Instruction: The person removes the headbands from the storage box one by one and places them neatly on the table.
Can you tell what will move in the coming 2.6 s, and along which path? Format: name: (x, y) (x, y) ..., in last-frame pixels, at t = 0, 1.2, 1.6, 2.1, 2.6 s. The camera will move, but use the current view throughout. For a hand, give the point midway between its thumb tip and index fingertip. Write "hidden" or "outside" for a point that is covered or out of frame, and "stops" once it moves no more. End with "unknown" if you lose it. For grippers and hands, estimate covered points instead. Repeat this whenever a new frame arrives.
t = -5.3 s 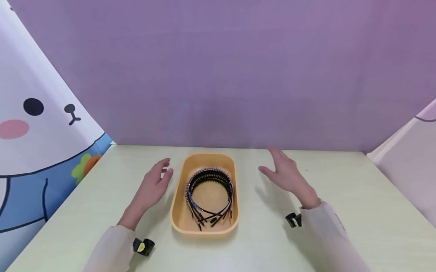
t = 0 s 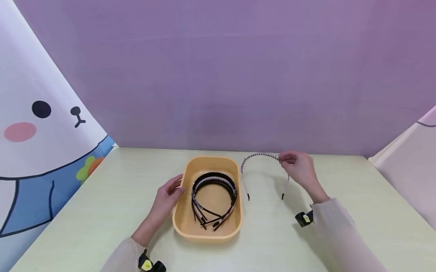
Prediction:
right hand: (280, 160) (273, 161) stops

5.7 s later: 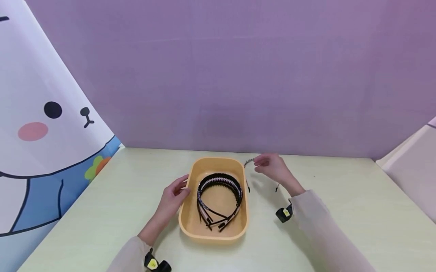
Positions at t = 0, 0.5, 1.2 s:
right hand: (254, 165) (242, 165) (229, 168)

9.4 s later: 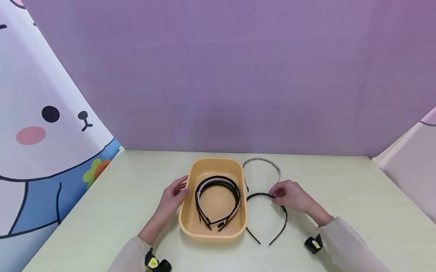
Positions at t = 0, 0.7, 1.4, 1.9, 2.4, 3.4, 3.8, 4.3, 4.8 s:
right hand: (270, 200) (271, 199) (272, 200) (272, 201) (272, 201) (266, 190) (260, 186) (250, 181) (235, 174)

